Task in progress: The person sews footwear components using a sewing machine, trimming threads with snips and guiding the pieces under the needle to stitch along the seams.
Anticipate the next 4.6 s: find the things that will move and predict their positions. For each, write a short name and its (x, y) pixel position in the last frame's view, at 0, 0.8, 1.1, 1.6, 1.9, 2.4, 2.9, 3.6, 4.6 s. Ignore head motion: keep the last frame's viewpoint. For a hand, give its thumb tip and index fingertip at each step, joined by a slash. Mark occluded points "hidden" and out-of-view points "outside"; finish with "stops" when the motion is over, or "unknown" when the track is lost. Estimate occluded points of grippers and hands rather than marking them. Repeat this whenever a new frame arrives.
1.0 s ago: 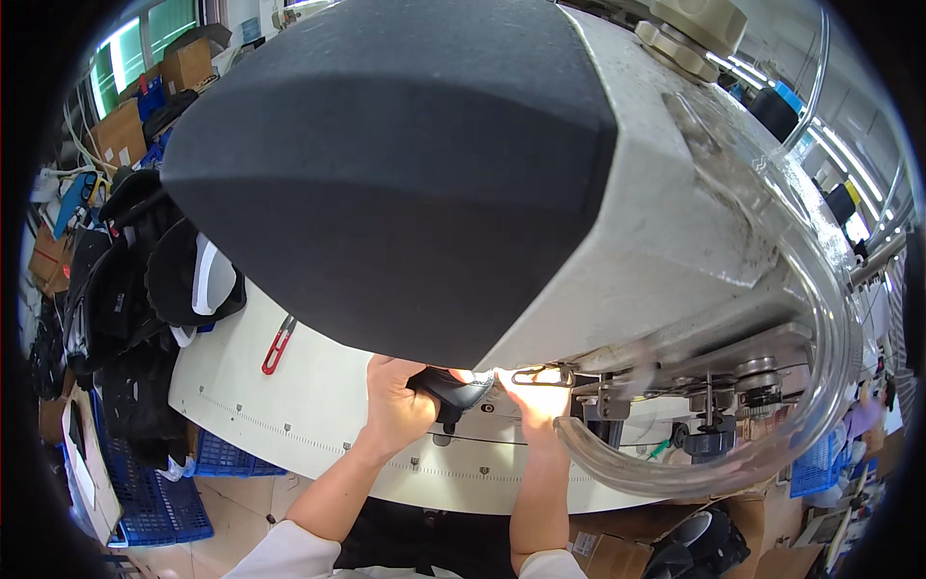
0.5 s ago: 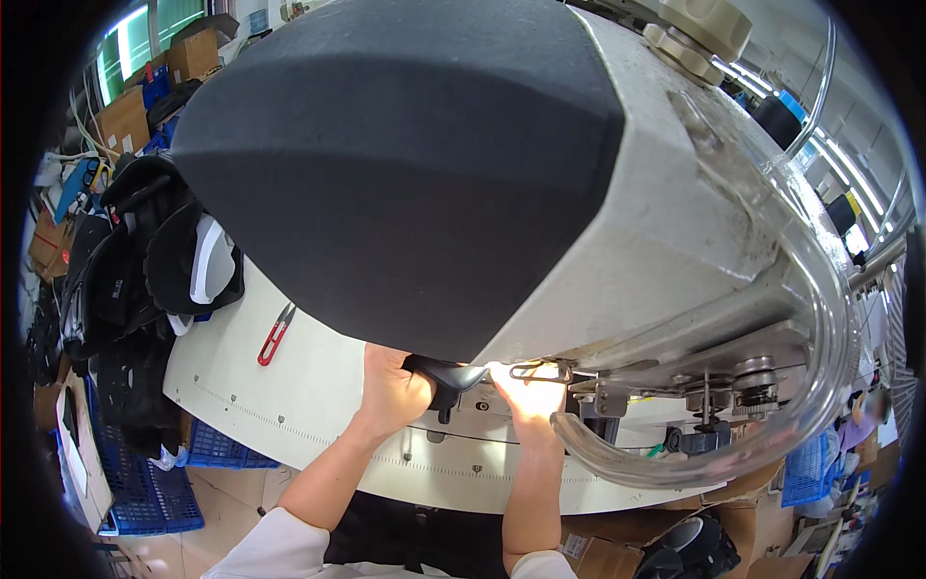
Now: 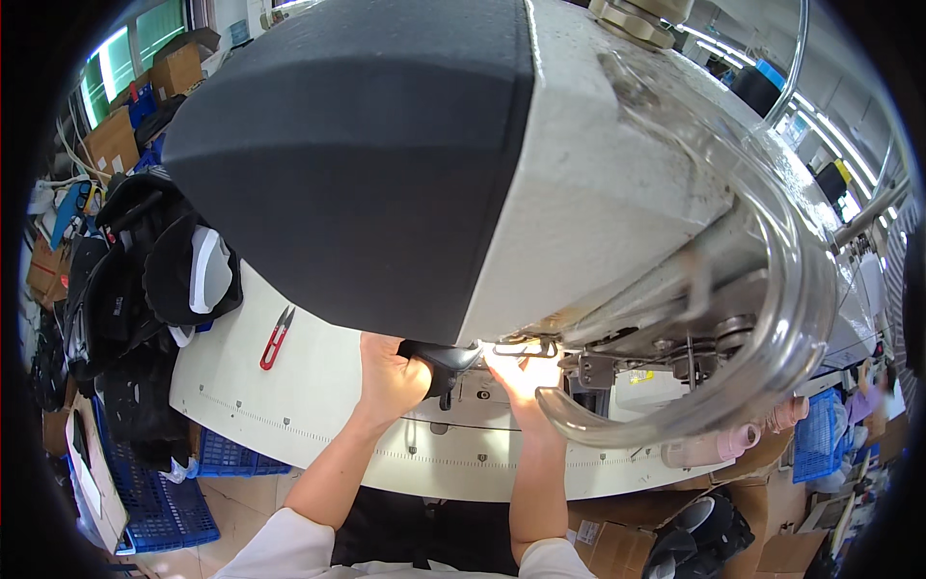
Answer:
black shoe upper: (443, 359) (445, 392) (441, 383) (445, 376) (442, 372) (444, 362) (441, 358) (425, 349) (437, 458)
left hand: (416, 353)/(440, 332) (434, 391)/(452, 384) (429, 378)/(448, 369) (425, 374)/(444, 368) (419, 373)/(447, 365) (416, 361)/(448, 350) (420, 351)/(445, 345) (390, 331)/(416, 311) (434, 335)/(444, 336)
right hand: (493, 355)/(502, 352) (488, 358)/(498, 352) (489, 356)/(494, 348) (489, 354)/(498, 347) (499, 353)/(505, 349) (494, 353)/(504, 357) (497, 353)/(503, 354) (496, 368)/(514, 346) (471, 408)/(476, 408)

